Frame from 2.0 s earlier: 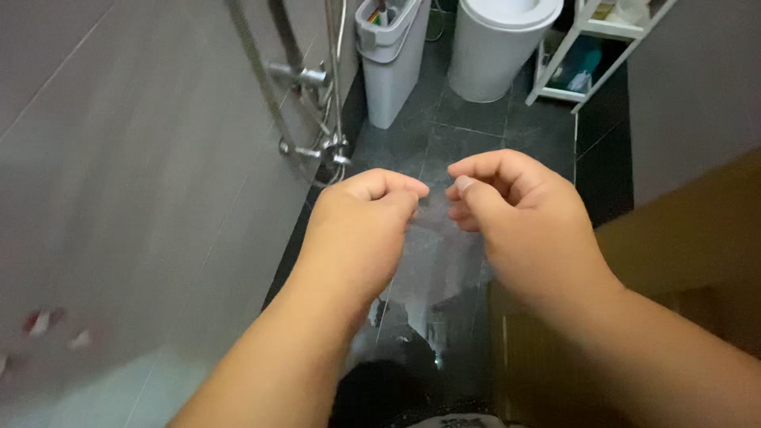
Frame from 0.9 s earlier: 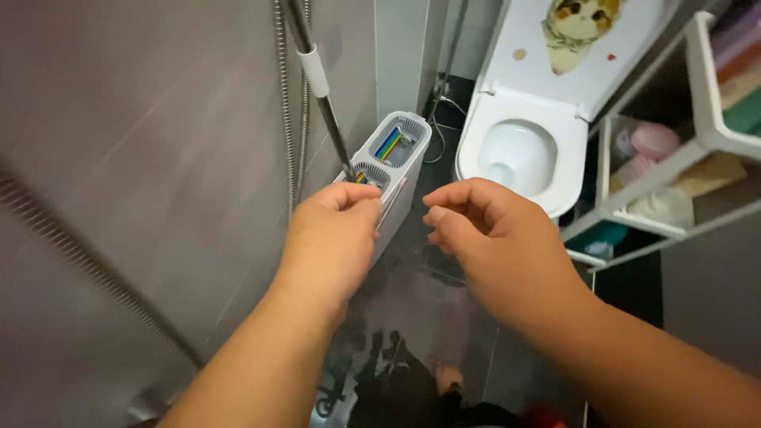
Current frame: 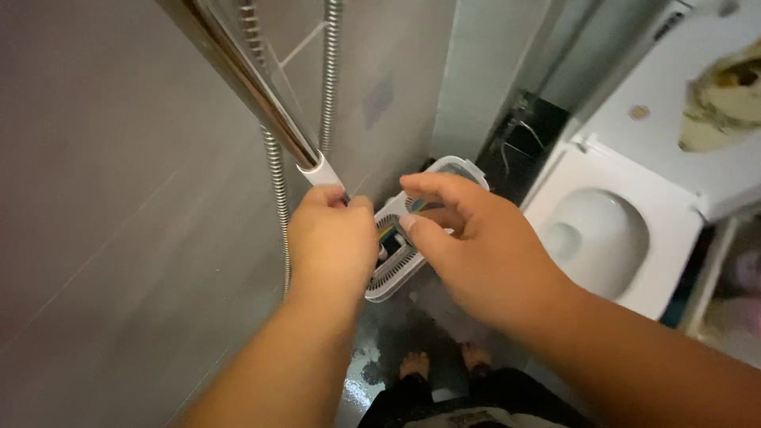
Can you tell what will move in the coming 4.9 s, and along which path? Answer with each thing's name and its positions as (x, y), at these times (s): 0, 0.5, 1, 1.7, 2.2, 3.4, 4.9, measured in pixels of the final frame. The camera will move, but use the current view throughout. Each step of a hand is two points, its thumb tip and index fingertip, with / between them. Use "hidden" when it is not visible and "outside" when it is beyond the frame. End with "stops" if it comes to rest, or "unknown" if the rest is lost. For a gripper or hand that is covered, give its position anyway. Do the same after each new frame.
flat mop with steel handle: (321, 176) (337, 176) (331, 187) (319, 205) (304, 210) (279, 256) (285, 368)
gray two-slot mop bucket: (410, 228) (418, 228) (440, 215) (479, 236) (496, 296) (452, 368) outside
left hand: (366, 198)/(350, 191) (356, 154)/(349, 163) (372, 144)/(374, 163) (360, 172)/(368, 191) (352, 206)/(364, 231) (308, 314)/(301, 314) outside
right hand: (406, 224)/(404, 182) (378, 176)/(362, 130) (411, 170)/(380, 141) (407, 214)/(367, 190) (448, 264)/(435, 240) (391, 339)/(348, 315) outside

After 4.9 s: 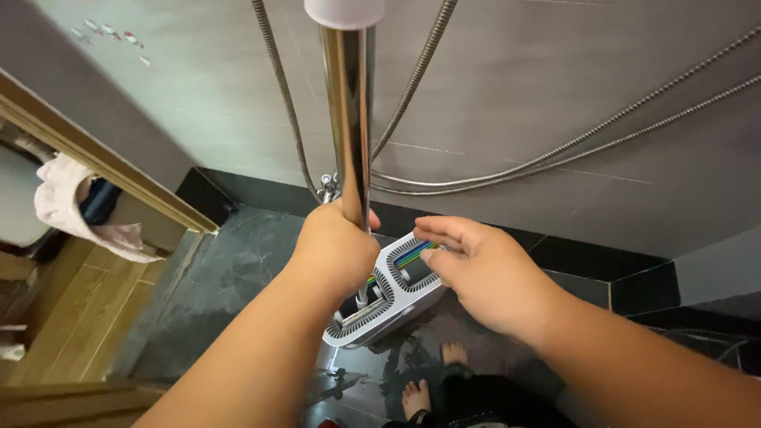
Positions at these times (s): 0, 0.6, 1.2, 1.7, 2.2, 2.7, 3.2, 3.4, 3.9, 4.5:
flat mop with steel handle: (356, 208) (364, 214) (333, 220) (293, 245) (314, 258) (406, 249) (458, 212) (470, 209) (468, 193) (422, 167)
gray two-slot mop bucket: (390, 289) (415, 289) (416, 301) (404, 312) (395, 314) (449, 296) (459, 301) (446, 298) (403, 277) (368, 257)
left hand: (365, 246)/(372, 228) (386, 231)/(377, 225) (359, 233)/(345, 230) (322, 254)/(304, 256) (349, 267)/(334, 259) (442, 267)/(417, 259) (490, 216)/(477, 213) (498, 211)/(481, 205) (489, 194)/(470, 194) (440, 165)/(420, 178)
right hand: (427, 254)/(419, 226) (480, 260)/(459, 237) (496, 227)/(474, 210) (480, 251)/(454, 234) (478, 256)/(452, 240) (491, 238)/(466, 219) (506, 245)/(483, 217) (488, 247)/(475, 222) (459, 240)/(450, 236) (425, 224)/(415, 214)

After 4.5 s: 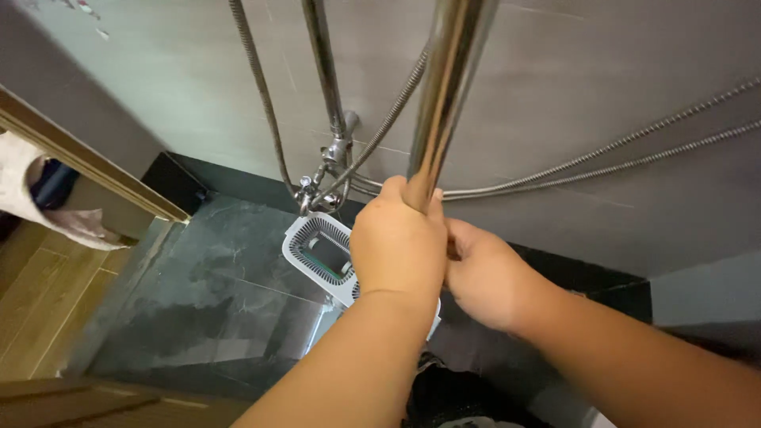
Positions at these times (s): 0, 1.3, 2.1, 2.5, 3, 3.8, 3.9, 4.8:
flat mop with steel handle: (419, 193) (359, 162) (393, 128) (407, 124) (370, 130) (314, 110) (308, 113) (284, 97)
gray two-slot mop bucket: (354, 279) (370, 259) (340, 254) (344, 260) (341, 270) stops
left hand: (438, 193)/(415, 205) (389, 142)/(371, 156) (418, 133)/(394, 149) (426, 143)/(396, 148) (370, 136)/(358, 125) (308, 118)/(316, 120) (301, 117)/(311, 119) (283, 102)/(282, 97)
right hand: (419, 254)/(408, 239) (405, 211)/(385, 203) (386, 201)/(389, 197) (390, 195)/(393, 185) (365, 204)/(370, 187) (338, 199)/(338, 177) (337, 196)/(334, 174) (326, 185)/(329, 166)

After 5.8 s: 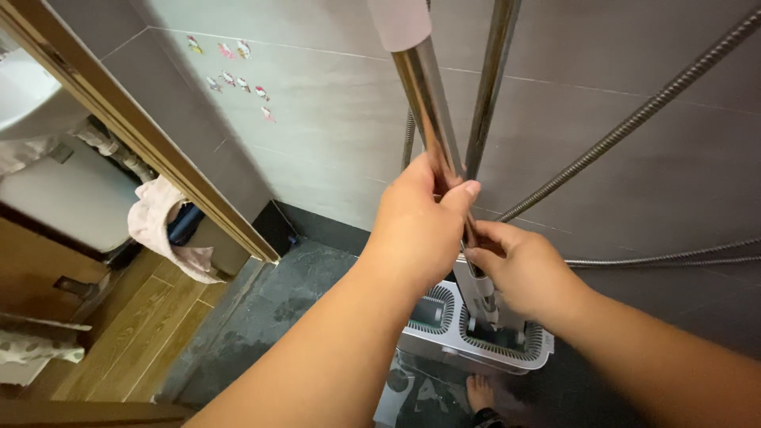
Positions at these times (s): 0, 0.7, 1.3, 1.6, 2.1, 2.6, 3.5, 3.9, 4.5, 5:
flat mop with steel handle: (446, 169) (447, 168) (438, 181) (412, 127) (345, 110) (366, 165) (348, 187) (364, 194) (372, 128) (378, 139)
left hand: (472, 184)/(462, 179) (470, 173)/(464, 171) (459, 188)/(449, 190) (440, 133)/(423, 117) (369, 111)/(350, 115) (338, 103)/(318, 110) (312, 94)/(294, 94) (344, 116)/(331, 102) (382, 130)/(369, 117) (389, 144)/(372, 138)
right hand: (469, 253)/(461, 233) (464, 245)/(462, 226) (459, 246)/(453, 222) (443, 216)/(435, 191) (407, 205)/(392, 176) (414, 251)/(405, 224) (448, 232)/(437, 213) (445, 242)/(435, 225) (447, 254)/(433, 236) (447, 281)/(426, 245)

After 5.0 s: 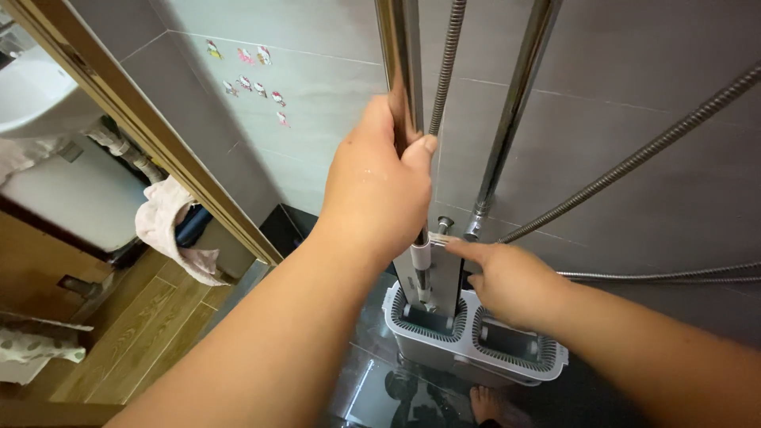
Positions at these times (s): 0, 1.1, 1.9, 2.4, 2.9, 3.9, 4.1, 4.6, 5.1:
flat mop with steel handle: (410, 137) (359, 224) (359, 258) (348, 268) (353, 274) (353, 270) stops
chrome faucet lever: hidden (438, 269) (438, 269) (438, 269) (438, 269) (437, 270) (433, 270) (435, 274) (436, 252)
left hand: (427, 141)/(409, 134) (404, 258)/(396, 248) (390, 278)/(385, 268) (379, 287)/(375, 277) (384, 292)/(378, 281) (379, 287)/(373, 275) (378, 287)/(373, 275) (378, 286)/(372, 276) (386, 265)/(375, 275)
right hand: (469, 286)/(447, 248) (486, 290)/(473, 268) (469, 284)/(470, 287) (428, 255)/(437, 269) (447, 251)/(459, 264) (469, 283)/(439, 263) (469, 291)/(439, 268) (480, 296)/(447, 265) (471, 297)/(462, 274)

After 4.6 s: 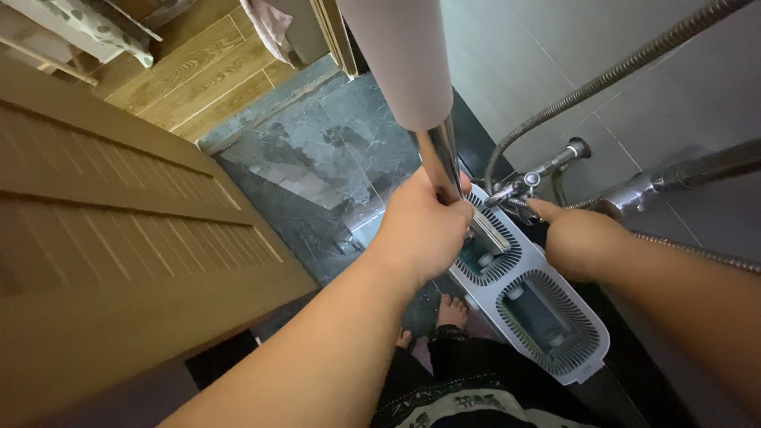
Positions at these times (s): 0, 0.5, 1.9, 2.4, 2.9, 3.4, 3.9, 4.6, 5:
flat mop with steel handle: (440, 164) (448, 167) (496, 133) (533, 105) (569, 67) (517, 90) (462, 149) (488, 170) (467, 206)
gray two-slot mop bucket: (518, 283) (518, 283) (535, 256) (565, 263) (583, 256) (581, 245) (556, 237) (618, 244) (694, 246)
chrome faucet lever: (521, 210) (548, 187) stops
left hand: (466, 208)/(464, 188) (499, 190)/(470, 190) (530, 166)/(512, 181) (567, 146)/(544, 172) (596, 118)/(566, 144) (547, 138)/(530, 151) (505, 183)/(495, 178) (552, 194)/(538, 204) (596, 221)/(569, 220)
right hand: (556, 262)/(535, 202) (546, 257)/(547, 222) (565, 224)/(552, 211) (563, 229)/(551, 213) (585, 241)/(570, 227) (582, 253)/(566, 239) (598, 269)/(582, 259) (538, 241)/(524, 230) (500, 242)/(487, 206)

